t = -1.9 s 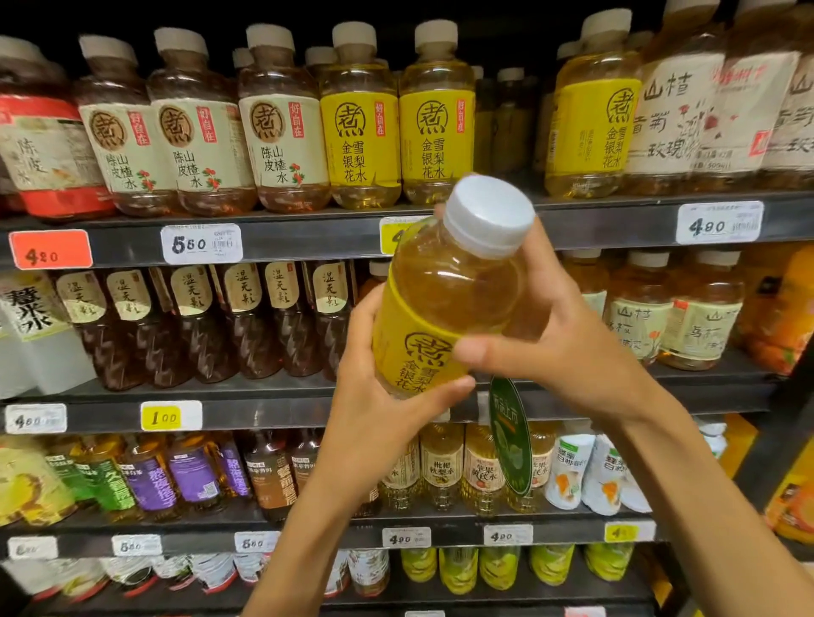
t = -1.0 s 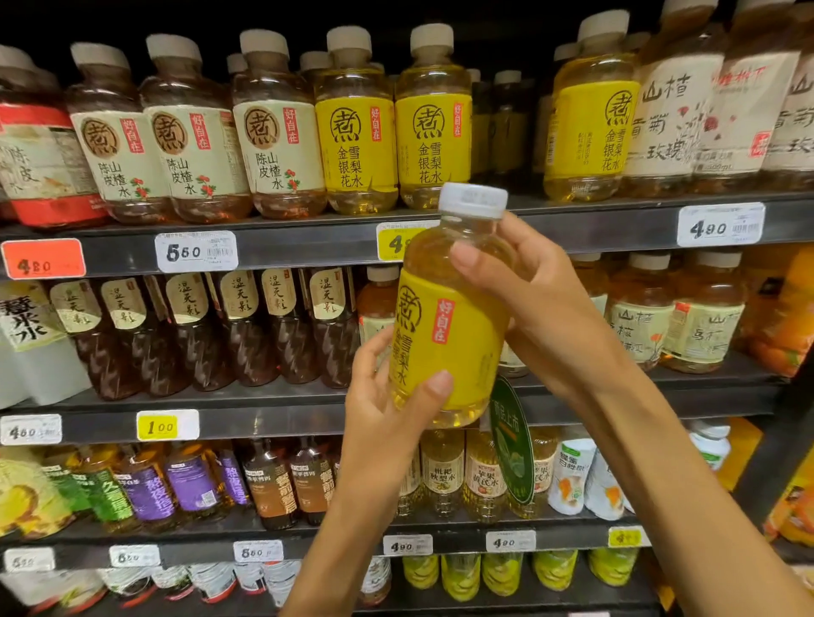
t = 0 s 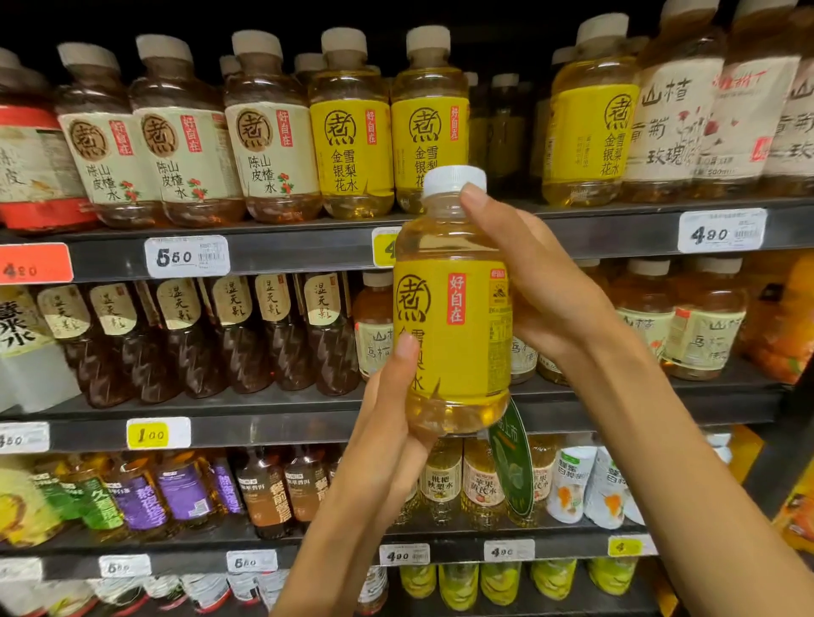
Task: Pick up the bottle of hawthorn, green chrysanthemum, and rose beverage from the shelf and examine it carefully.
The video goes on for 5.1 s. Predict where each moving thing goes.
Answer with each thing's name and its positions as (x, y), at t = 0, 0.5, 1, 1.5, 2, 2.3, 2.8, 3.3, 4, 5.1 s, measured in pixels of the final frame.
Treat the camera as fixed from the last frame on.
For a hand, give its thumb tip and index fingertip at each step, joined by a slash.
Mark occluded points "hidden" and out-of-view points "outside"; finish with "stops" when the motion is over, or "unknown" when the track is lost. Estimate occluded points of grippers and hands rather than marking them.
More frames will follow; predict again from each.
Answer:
yellow-label pear drink bottle: (454, 309) (453, 281) (486, 236) (537, 118) (530, 118) (527, 119) (526, 119) (538, 118) stops
yellow-label pear drink bottle: (591, 118) (591, 118) (591, 118) (591, 118) (591, 118) (591, 118) (591, 118) (591, 118) (591, 118) (707, 123)
left hand: (436, 344)/(444, 319) (476, 347)/(443, 291) (451, 271)/(443, 244) (545, 207)/(464, 126) (551, 186)/(483, 146) (548, 181)/(478, 140) (548, 176)/(479, 139) (541, 173)/(480, 135) (523, 176)/(491, 118) (712, 233)/(629, 139)
right hand: (456, 194)/(418, 206) (489, 163)/(441, 177) (490, 136)/(481, 124) (534, 27)/outside (522, 24)/outside (534, 48)/(568, 1) (543, 92)/(566, 42) (537, 93)/(555, 44) (574, 67)/(621, 4) (704, 104)/(747, 9)

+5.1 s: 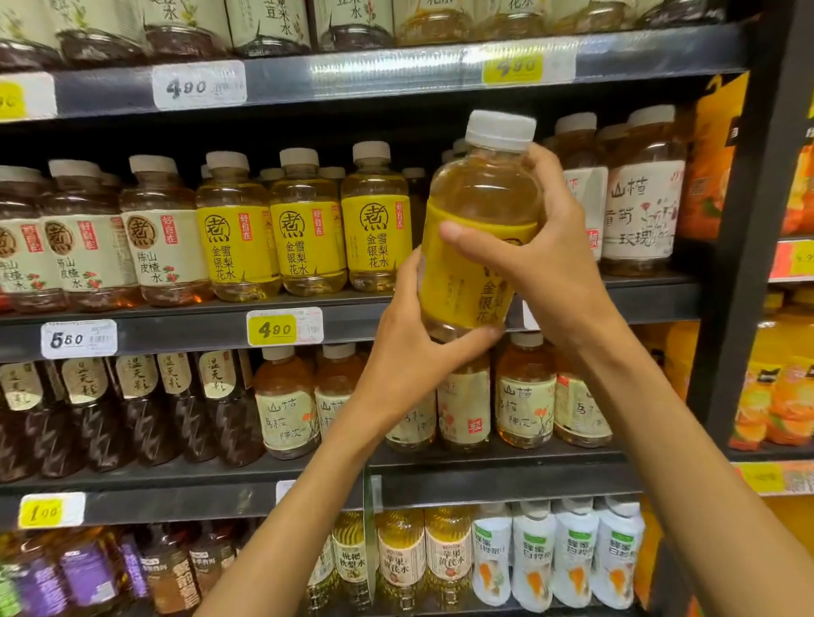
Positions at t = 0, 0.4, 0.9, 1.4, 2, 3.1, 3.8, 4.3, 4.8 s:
yellow-label pear drink bottle: (481, 233) (501, 382) (502, 397) (490, 408) (494, 416) (503, 429) (492, 418) (491, 416) (493, 423)
left hand: (501, 321)/(439, 240) (544, 497)/(509, 407) (444, 419)/(527, 428) (435, 418)/(489, 404) (442, 434)/(511, 426) (488, 458)/(508, 439) (519, 487)/(502, 431) (479, 420)/(515, 414) (479, 422)/(533, 420)
right hand: (445, 225)/(486, 151) (483, 263)/(443, 273) (516, 258)/(463, 278) (488, 276)/(465, 296) (475, 286)/(454, 306) (485, 301)/(471, 316) (471, 311)/(460, 304) (477, 311)/(448, 325) (470, 330)/(466, 355)

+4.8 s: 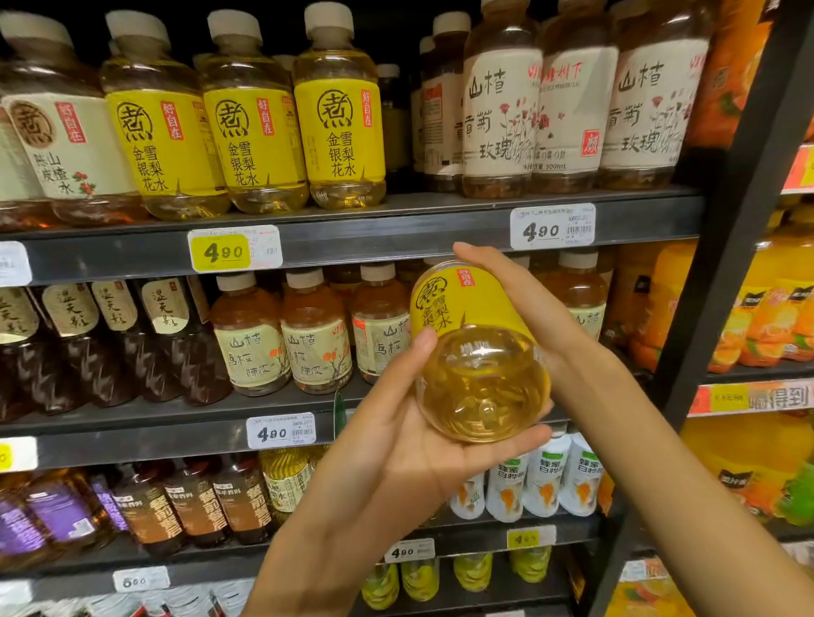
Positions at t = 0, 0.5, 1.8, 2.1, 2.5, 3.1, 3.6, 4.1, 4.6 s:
yellow-label pear drink bottle: (476, 346) (462, 328) (450, 290) (480, 300) (486, 296) (486, 277) (468, 285) (468, 299) (479, 309)
left hand: (461, 340)/(522, 340) (511, 412)/(455, 338) (484, 371)/(430, 306) (495, 389)/(471, 335) (499, 382)/(471, 324) (499, 385)/(472, 327) (520, 399)/(441, 329) (508, 412)/(466, 331) (495, 400)/(457, 307)
right hand: (450, 247)/(446, 273) (444, 250)/(430, 245) (439, 255)/(439, 210) (478, 247)/(461, 200) (477, 248)/(465, 207) (486, 226)/(457, 221) (490, 203)/(436, 215) (476, 261)/(434, 214) (483, 332)/(462, 223)

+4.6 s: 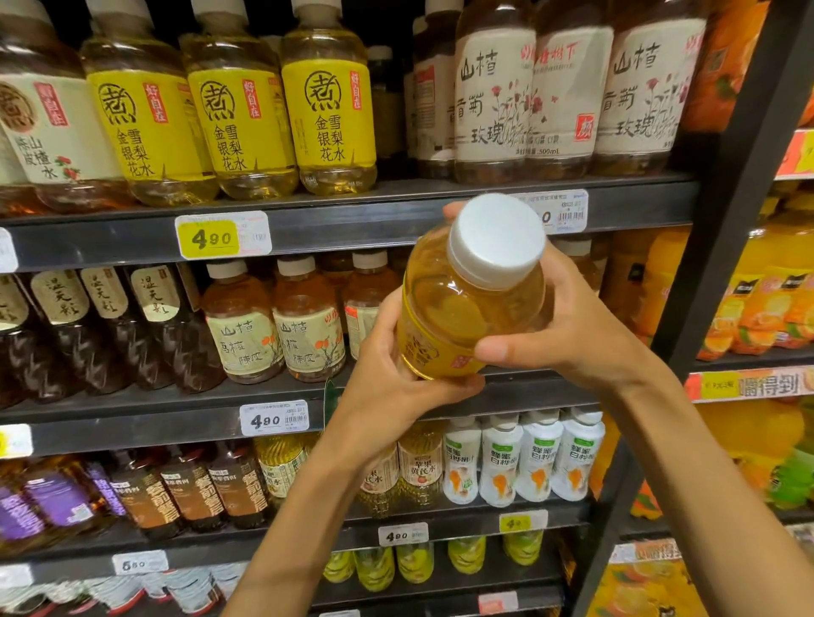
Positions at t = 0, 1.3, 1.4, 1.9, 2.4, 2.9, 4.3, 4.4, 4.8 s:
yellow-label pear drink bottle: (467, 295) (442, 296) (440, 295) (447, 308) (461, 313) (473, 318) (466, 302) (459, 292) (467, 280)
left hand: (483, 387)/(447, 294) (441, 350)/(441, 314) (414, 328)/(437, 313) (430, 348)/(452, 325) (454, 354)/(453, 325) (430, 326)/(466, 318) (492, 395)/(469, 329) (482, 389)/(455, 315) (482, 372)/(421, 270)
right hand: (467, 318)/(450, 208) (447, 202)/(418, 207) (475, 184)/(418, 206) (464, 185)/(426, 198) (474, 188)/(435, 206) (472, 202)/(442, 219) (469, 197)/(467, 145) (463, 217)/(472, 155) (439, 312)/(470, 191)

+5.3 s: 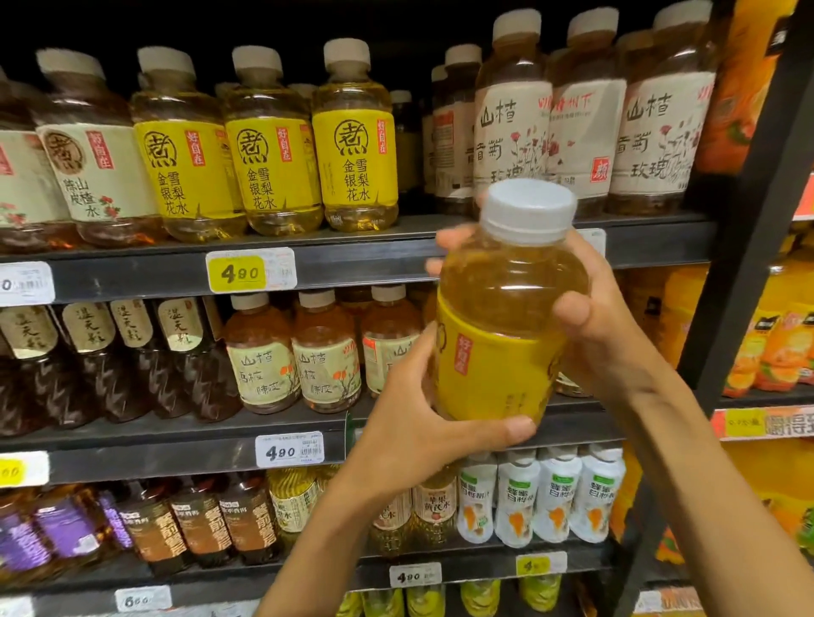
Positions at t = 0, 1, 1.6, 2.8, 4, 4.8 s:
yellow-label pear drink bottle: (504, 318) (453, 116) (435, 139) stops
white-label hawthorn rose drink bottle: (513, 117) (513, 117) (513, 117) (521, 116) (474, 313) (508, 349)
left hand: (527, 435)/(503, 335) (480, 192)/(395, 117) (475, 200)/(387, 139) (481, 199)/(463, 146) (493, 360)/(482, 324) (554, 420)/(521, 361)
right hand: (529, 279)/(470, 210) (431, 75)/(465, 22) (434, 125)/(463, 63) (488, 96)/(557, 20) (477, 192)/(456, 223) (510, 212)/(479, 248)

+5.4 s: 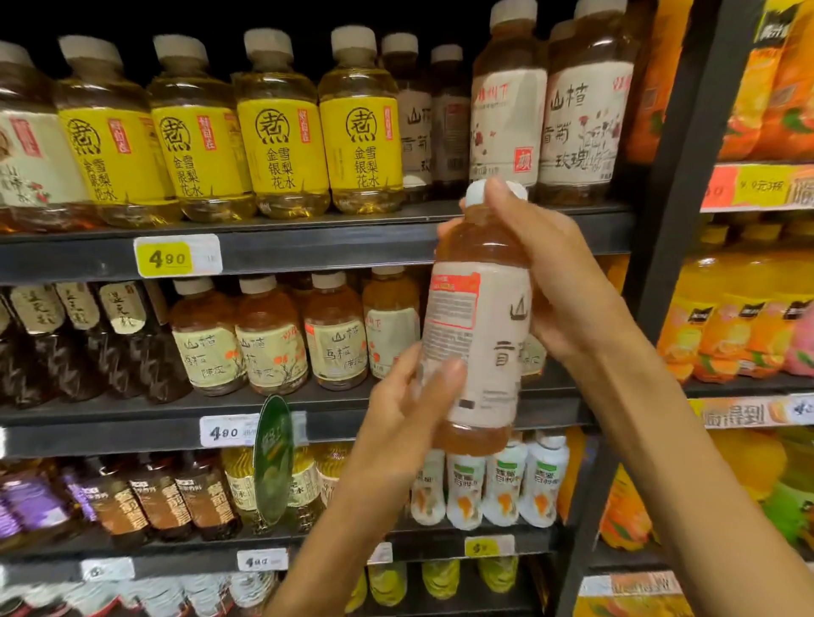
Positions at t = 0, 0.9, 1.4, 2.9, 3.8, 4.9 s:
white-label hawthorn rose drink bottle: (477, 324) (484, 374) (458, 334) (466, 347) (468, 374) (468, 391)
left hand: (479, 360)/(478, 338) (488, 408)/(527, 386) (498, 454)/(458, 355) (429, 356)/(477, 339) (421, 353)/(526, 386) (458, 435)/(486, 402)
right hand: (482, 185)/(447, 217) (462, 256)/(442, 273) (458, 241)/(438, 206) (460, 212)/(443, 211) (475, 217)/(422, 244) (456, 269)/(448, 288)

